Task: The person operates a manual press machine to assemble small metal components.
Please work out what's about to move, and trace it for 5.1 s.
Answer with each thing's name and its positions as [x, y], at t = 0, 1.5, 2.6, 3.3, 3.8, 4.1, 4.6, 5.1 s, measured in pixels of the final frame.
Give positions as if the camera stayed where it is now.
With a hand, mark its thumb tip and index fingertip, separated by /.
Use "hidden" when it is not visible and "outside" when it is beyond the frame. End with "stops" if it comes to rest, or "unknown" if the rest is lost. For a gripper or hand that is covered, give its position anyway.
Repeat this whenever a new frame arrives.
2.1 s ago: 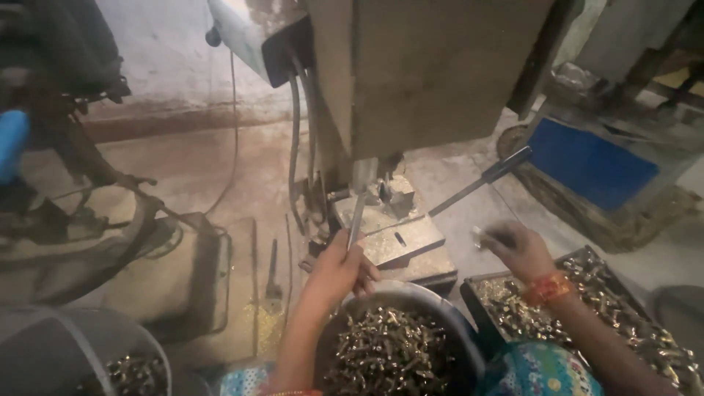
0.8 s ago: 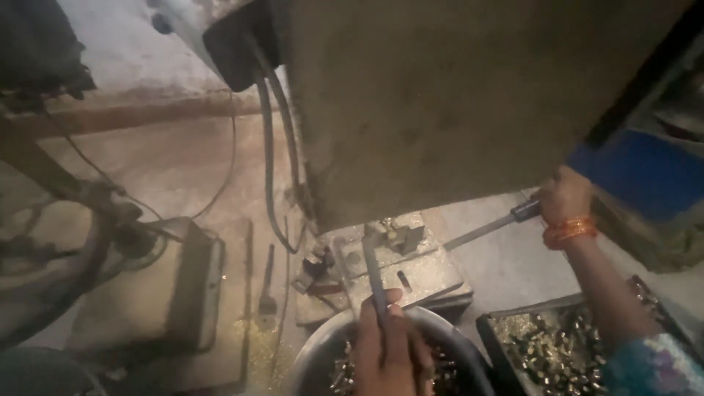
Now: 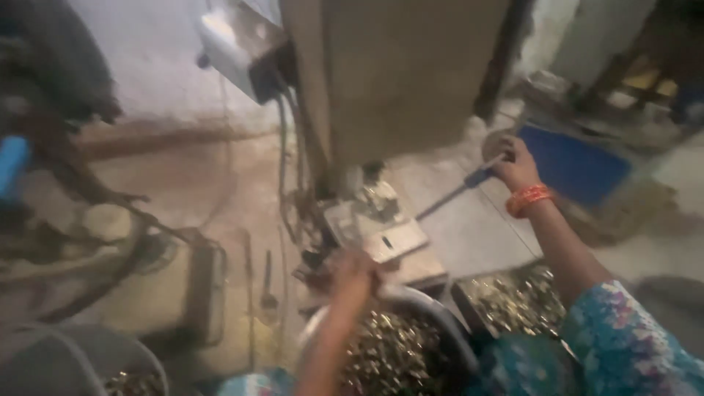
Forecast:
steel clamp lever: [352, 240] [341, 235] [364, 245] [354, 247] [361, 237] [340, 229] [339, 227] [346, 231]
left hand: [366, 251]/[372, 264] [346, 255]/[351, 246] [382, 255]/[394, 268] [365, 268]/[366, 259] [370, 246]/[381, 260] [345, 248]/[348, 244] [343, 245]/[347, 237] [348, 249]/[353, 245]
right hand: [492, 163]/[501, 139] [497, 308]/[495, 300] [397, 198]/[405, 177] [491, 170]/[479, 167] [493, 157]/[495, 149] [499, 225]/[502, 217] [488, 300]/[489, 302] [444, 227]/[443, 215]

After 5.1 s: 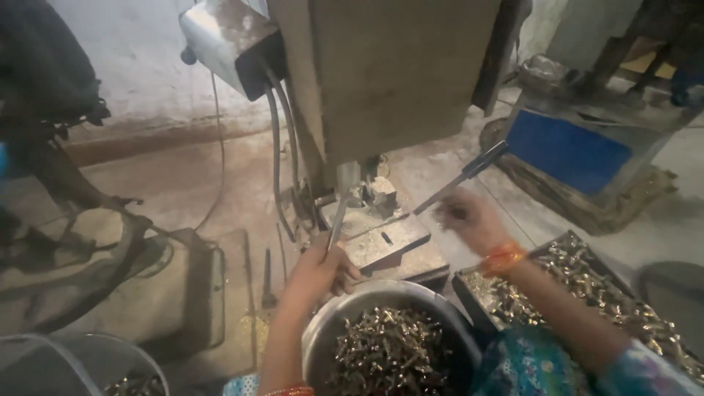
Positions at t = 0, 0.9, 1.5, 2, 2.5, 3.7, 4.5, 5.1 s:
steel clamp lever: [336, 227] [337, 233] [340, 232] [357, 238] [351, 226] [333, 223] [329, 221] [327, 225]
press lever with black grip: [463, 176] [463, 176] [463, 176] [463, 176] [450, 176] [452, 167] stops
small brass fitting: [440, 215] [354, 197] [356, 188] [356, 188] [356, 188] hidden hidden hidden
small brass fitting: hidden hidden hidden hidden hidden hidden [481, 262] [356, 193]
left hand: [338, 246]/[344, 241] [348, 247]/[356, 254] [349, 250]/[364, 270] [372, 243]/[384, 257] [367, 238]/[372, 236] [339, 241]/[343, 236] [332, 238]/[337, 232] [330, 240]/[336, 241]
right hand: [437, 217]/[436, 204] [374, 208]/[372, 192] [377, 223]/[363, 217] [374, 224]/[359, 217] [462, 137]/[472, 144] [508, 213]/[506, 205] [481, 260]/[486, 253] [361, 215]/[359, 205]

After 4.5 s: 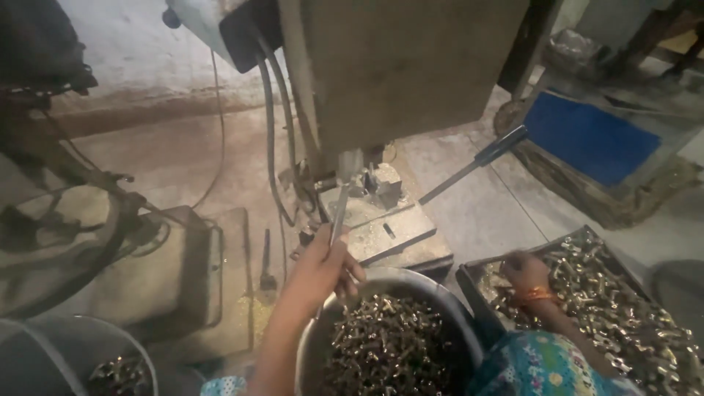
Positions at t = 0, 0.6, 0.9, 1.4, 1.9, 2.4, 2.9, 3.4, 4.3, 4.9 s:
steel clamp lever: [338, 220] [335, 224] [348, 226] [370, 228] [362, 224] [369, 229] [342, 227] [343, 220] [343, 229] [343, 227]
press lever with black grip: [477, 163] [477, 163] [477, 163] [479, 163] [480, 185] [483, 170] stops
small brass fitting: [500, 267] [369, 191] [366, 187] [374, 180] [374, 180] [374, 180] hidden hidden hidden hidden
small brass fitting: hidden hidden hidden hidden hidden hidden hidden hidden [415, 206] [405, 220]
left hand: [340, 239]/[346, 232] [337, 242]/[345, 242] [359, 253]/[367, 256] [386, 244]/[393, 239] [373, 245]/[374, 234] [384, 241]/[386, 251] [348, 248]/[361, 237] [347, 244]/[356, 234] [350, 245]/[357, 242] [350, 243]/[355, 244]
right hand: [501, 265]/[507, 258] [374, 217]/[372, 206] [373, 205]/[372, 194] [516, 104]/[526, 101] [513, 153]/[510, 151] [513, 136]/[517, 126] [520, 283]/[521, 260] [502, 307]/[507, 295] [424, 208]/[423, 203] [420, 232]/[404, 219]

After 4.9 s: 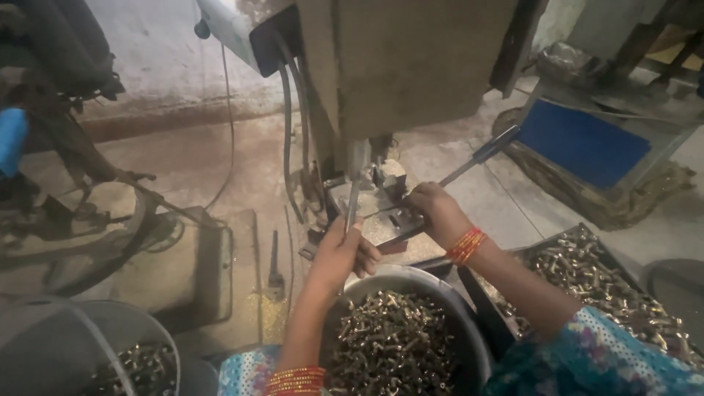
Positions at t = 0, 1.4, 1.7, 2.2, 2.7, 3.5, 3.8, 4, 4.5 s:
steel clamp lever: [351, 211] [354, 211] [375, 217] [371, 223] [376, 213] [351, 205] [344, 212] [340, 222] [340, 222]
rectangular tray of brass parts: [577, 303] [577, 303] [577, 303] [577, 303] [577, 303] [577, 303] [577, 303] [605, 326] [596, 312]
small brass fitting: [406, 209] [377, 173] [379, 167] [379, 167] [379, 167] [379, 167] hidden hidden hidden
left hand: [357, 225]/[362, 227] [361, 226]/[367, 227] [388, 222]/[396, 232] [385, 219]/[389, 210] [393, 219]/[400, 215] [362, 225]/[364, 223] [364, 223]/[349, 206] [435, 266]/[440, 246] [507, 306]/[489, 298]
right hand: [421, 216]/[406, 204] [387, 188]/[383, 182] [424, 149]/[429, 135] [498, 139]/[499, 136] [500, 144]/[502, 134] [573, 240]/[572, 223] outside outside outside

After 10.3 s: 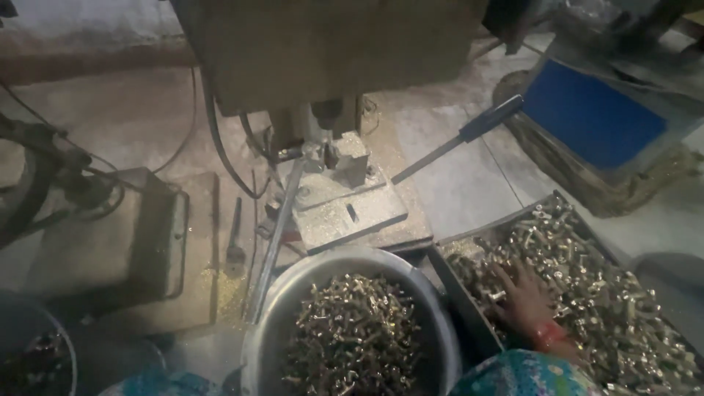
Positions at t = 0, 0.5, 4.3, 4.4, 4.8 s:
steel clamp lever: [276, 236] [276, 236] [276, 236] [276, 236] [292, 208]
right hand: [485, 306]/[493, 261] [477, 288]/[479, 266] [494, 204]/[489, 187] [505, 236]/[501, 221] [528, 268]/[523, 256]

